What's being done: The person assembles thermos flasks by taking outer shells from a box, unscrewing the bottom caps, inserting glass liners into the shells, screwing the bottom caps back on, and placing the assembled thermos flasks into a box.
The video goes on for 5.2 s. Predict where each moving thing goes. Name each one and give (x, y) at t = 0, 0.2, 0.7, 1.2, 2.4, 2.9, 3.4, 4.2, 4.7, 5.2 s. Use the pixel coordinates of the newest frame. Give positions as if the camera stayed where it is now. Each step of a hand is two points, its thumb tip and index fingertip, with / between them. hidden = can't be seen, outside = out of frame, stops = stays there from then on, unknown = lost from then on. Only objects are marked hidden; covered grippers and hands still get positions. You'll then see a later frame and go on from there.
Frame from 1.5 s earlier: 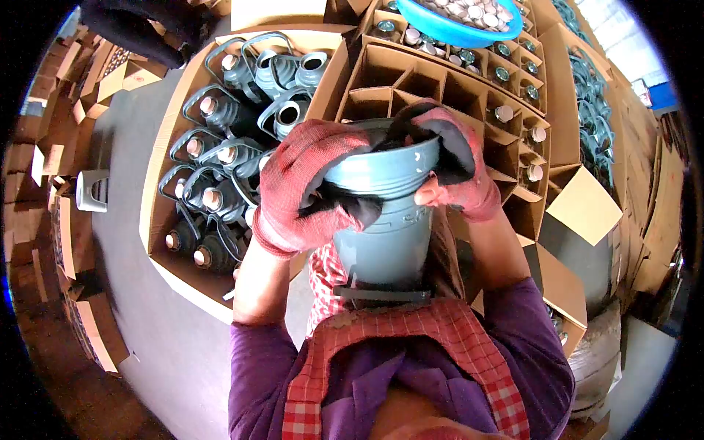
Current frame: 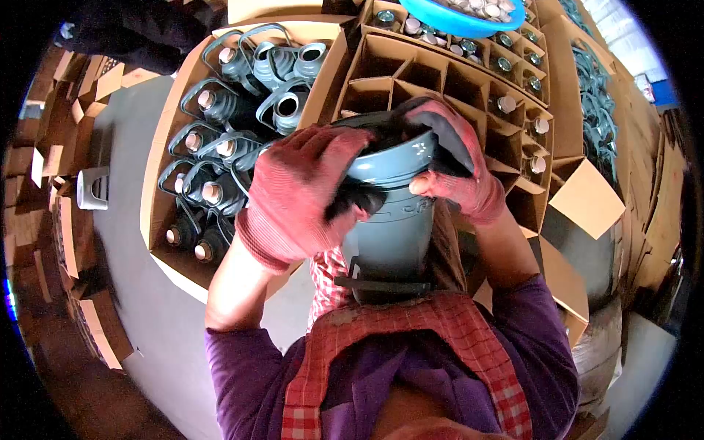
blue-grey thermos shell: (387, 225) (399, 238) (393, 245) (398, 233) (380, 242) (398, 239) (381, 239) (410, 280) (395, 228) (191, 131)
round blue-grey bottom cap: (383, 145) (389, 150) (375, 136) (386, 134) (380, 145) (407, 144) (384, 150) (488, 226) (424, 131) hidden
left hand: (375, 204)/(364, 140) (382, 205)/(376, 141) (376, 166)/(359, 131) (399, 181)/(389, 121) (369, 198)/(352, 136) (410, 178)/(410, 132) (315, 116)/(353, 108) (425, 207)/(431, 181) (353, 257)/(339, 232) (235, 121)/(252, 111)
right hand: (414, 192)/(411, 123) (403, 158)/(405, 115) (393, 98)/(384, 112) (395, 103)/(385, 98) (455, 114)/(414, 95) (421, 124)/(418, 113) (456, 169)/(416, 147) (505, 229)/(487, 193) (500, 123)/(477, 83) (239, 162)/(226, 130)

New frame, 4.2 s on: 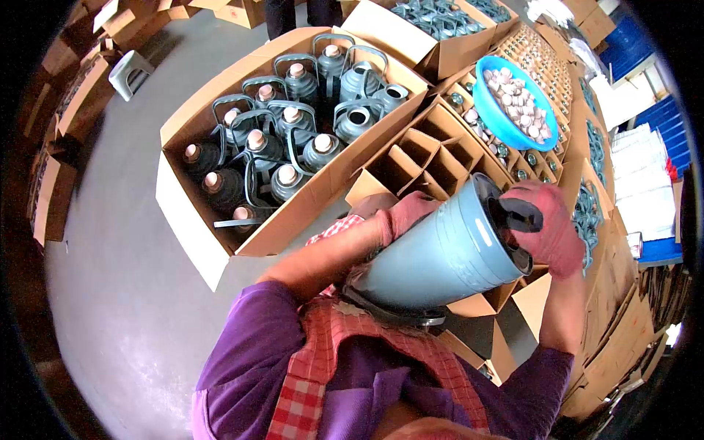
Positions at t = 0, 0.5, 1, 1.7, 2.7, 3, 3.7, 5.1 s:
blue-grey thermos shell: (429, 255) (420, 227) (332, 78) (321, 89) (335, 98) stops
blue-grey thermos shell: (354, 122) (354, 122) (354, 122) (354, 122) (358, 126) (439, 213) (431, 235) (431, 235)
round blue-grey bottom cap: (500, 223) (466, 173) hidden hidden hidden hidden hidden hidden
round blue-grey bottom cap: hidden hidden hidden hidden (273, 53) (483, 150) (497, 152) (376, 87)
silvery glass liner: (522, 247) (522, 247) (522, 247) (522, 247) (522, 247) (522, 247) (522, 247) (504, 121)
left hand: (446, 222)/(454, 209) (368, 241)/(364, 219) (325, 98)/(340, 101) (319, 112)/(331, 108) (341, 98)/(366, 88) (435, 165)/(453, 169) (503, 129)/(492, 114) (423, 101)/(435, 98)
right hand: (510, 228)/(506, 202) (519, 177)/(513, 154) (355, 114)/(363, 90) (333, 101)/(333, 86) (485, 234)/(472, 227) (527, 278)/(530, 263) (513, 177)/(508, 172) (568, 105)/(554, 88)

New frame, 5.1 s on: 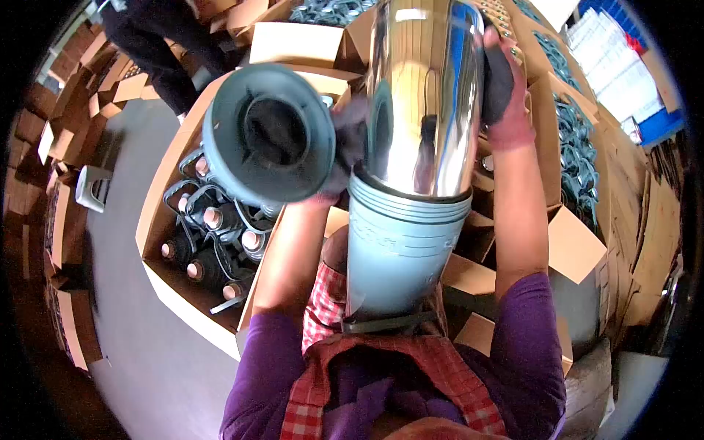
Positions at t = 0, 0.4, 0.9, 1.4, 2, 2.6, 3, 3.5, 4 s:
blue-grey thermos shell: (398, 253) (398, 253) (395, 261) (388, 262) (391, 254) (398, 268) (391, 255) (386, 282) (377, 273)
round blue-grey bottom cap: (269, 134) (321, 111) (429, 181) (414, 189) (412, 182) (383, 172) (404, 180) (400, 250) (381, 228)
silvery glass liner: (421, 99) (398, 198) hidden hidden hidden hidden hidden hidden hidden
left hand: (324, 121)/(338, 108) (288, 118)/(321, 93) (400, 232)/(405, 169) (344, 174)/(374, 166) (383, 210)/(384, 166) (454, 226)/(453, 173) (420, 239)/(417, 174) (360, 194)/(399, 197) (324, 227)/(357, 228)
right hand: (494, 35)/(469, 22) (430, 219)/(408, 175) (490, 188)/(444, 144) (485, 212)/(462, 154) (504, 181)/(440, 145) (482, 159)/(428, 131) (490, 146)/(419, 150) (439, 278)/(400, 254) (469, 292)/(445, 218)

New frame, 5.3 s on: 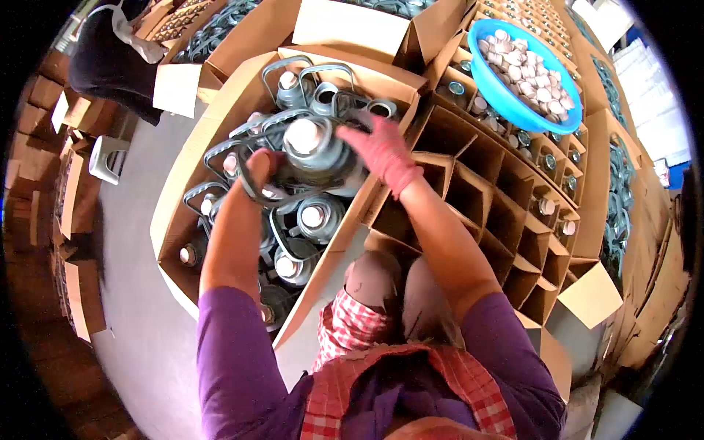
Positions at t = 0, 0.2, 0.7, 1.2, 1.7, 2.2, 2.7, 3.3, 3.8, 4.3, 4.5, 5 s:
blue-grey thermos shell: (321, 154) (348, 170) stops
blue-grey thermos shell: (381, 112) (383, 113) (351, 108) (431, 251) (440, 324) (434, 299) (435, 301) (435, 301) (435, 301) (435, 301) (435, 301) (437, 316)
round blue-grey bottom cap: hidden hidden hidden (483, 172) (500, 275) (516, 236) (512, 200) (447, 132) (330, 222) (418, 160) (486, 244) (499, 276)
silvery glass liner: (544, 207) (544, 207) (544, 207) (544, 207) (544, 207) (544, 207) (540, 199) (560, 192) (530, 216) (492, 296) (500, 293) (500, 293)
left hand: (259, 154)/(273, 150) (303, 180)/(308, 183) (278, 144)/(304, 144) (422, 264)/(434, 252) (457, 242)/(484, 229) (520, 254)/(517, 214) (507, 211)/(500, 186) (501, 146)/(515, 140) (381, 193)/(406, 156) (373, 187)/(369, 139) (449, 315)/(447, 230) (461, 293)/(459, 258)
right hand: (337, 129)/(350, 113) (351, 108)/(357, 110) (350, 84)/(346, 86) (567, 293)/(589, 236) (539, 301)/(516, 258) (537, 196)/(528, 181) (537, 204)/(541, 182) (571, 244)/(591, 206) (603, 174)/(585, 151) (503, 287)/(492, 257) (568, 238)/(539, 192) (539, 279)/(526, 242)

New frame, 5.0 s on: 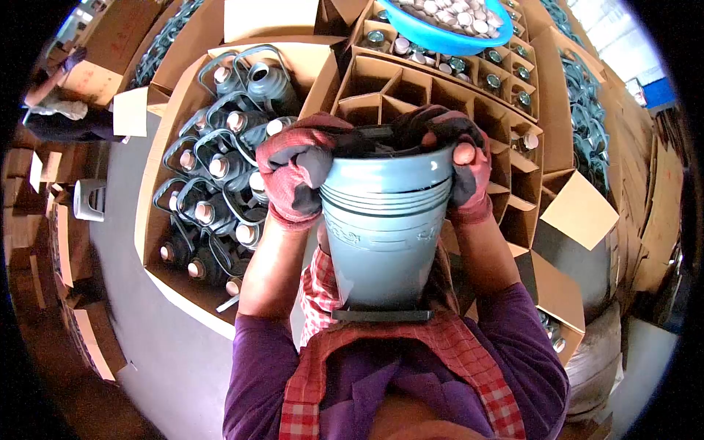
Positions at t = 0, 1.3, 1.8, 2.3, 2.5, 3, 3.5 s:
round blue-grey bottom cap: (385, 157) (379, 56) (388, 161) (395, 161) (382, 160) (397, 160) (386, 158)
left hand: (315, 168)/(331, 149) (357, 121)/(346, 60) (324, 203)/(354, 155) (386, 194)/(386, 144) (319, 161)/(339, 130) (410, 209)/(395, 150) (349, 180)/(346, 141)
right hand: (447, 154)/(425, 125) (393, 61)/(367, 46) (429, 161)/(423, 133) (459, 116)/(406, 105) (487, 113)/(414, 96) (472, 118)/(395, 97) (496, 127)/(406, 97)

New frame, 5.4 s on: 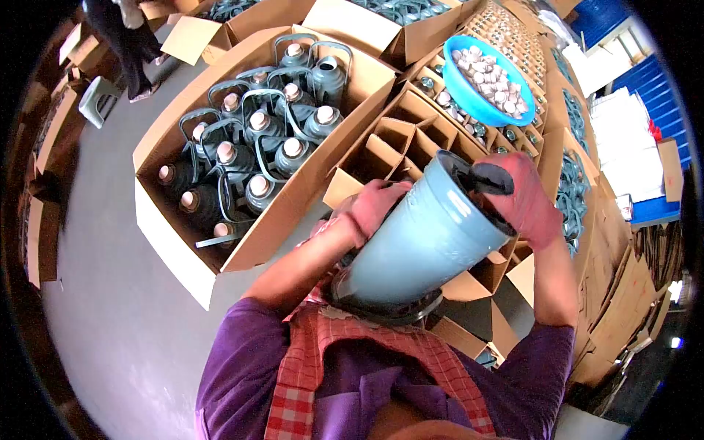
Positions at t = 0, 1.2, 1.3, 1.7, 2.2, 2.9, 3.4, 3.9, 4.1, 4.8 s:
blue-grey thermos shell: (416, 242) (345, 84) (355, 93) stops
blue-grey thermos shell: (327, 77) (327, 77) (327, 77) (319, 76) (320, 36) (391, 224) (408, 198) (415, 186) stops
round blue-grey bottom cap: hidden hidden hidden hidden hidden (427, 148) (447, 139) (425, 110) (427, 112) (421, 86)
silvery glass liner: (516, 207) (516, 207) (516, 207) (516, 207) (516, 207) (516, 207) (516, 207) (522, 202) (518, 203) (508, 101)
left hand: (410, 202)/(416, 190) (314, 81)/(325, 72) (322, 68)/(324, 62) (331, 58)/(334, 50) (319, 9)/outside (356, 148)/(363, 132) (381, 101)/(401, 81) (412, 95)/(410, 94) (419, 100)/(418, 102) (427, 98)/(458, 102)
right hand: (476, 196)/(473, 171) (363, 60)/(367, 66) (365, 71)/(369, 74) (373, 86)/(372, 79) (396, 85)/(388, 84) (443, 134)/(427, 128) (505, 137)/(483, 116) (507, 201)/(515, 195) (507, 205)/(515, 196) (513, 126)/(525, 85)

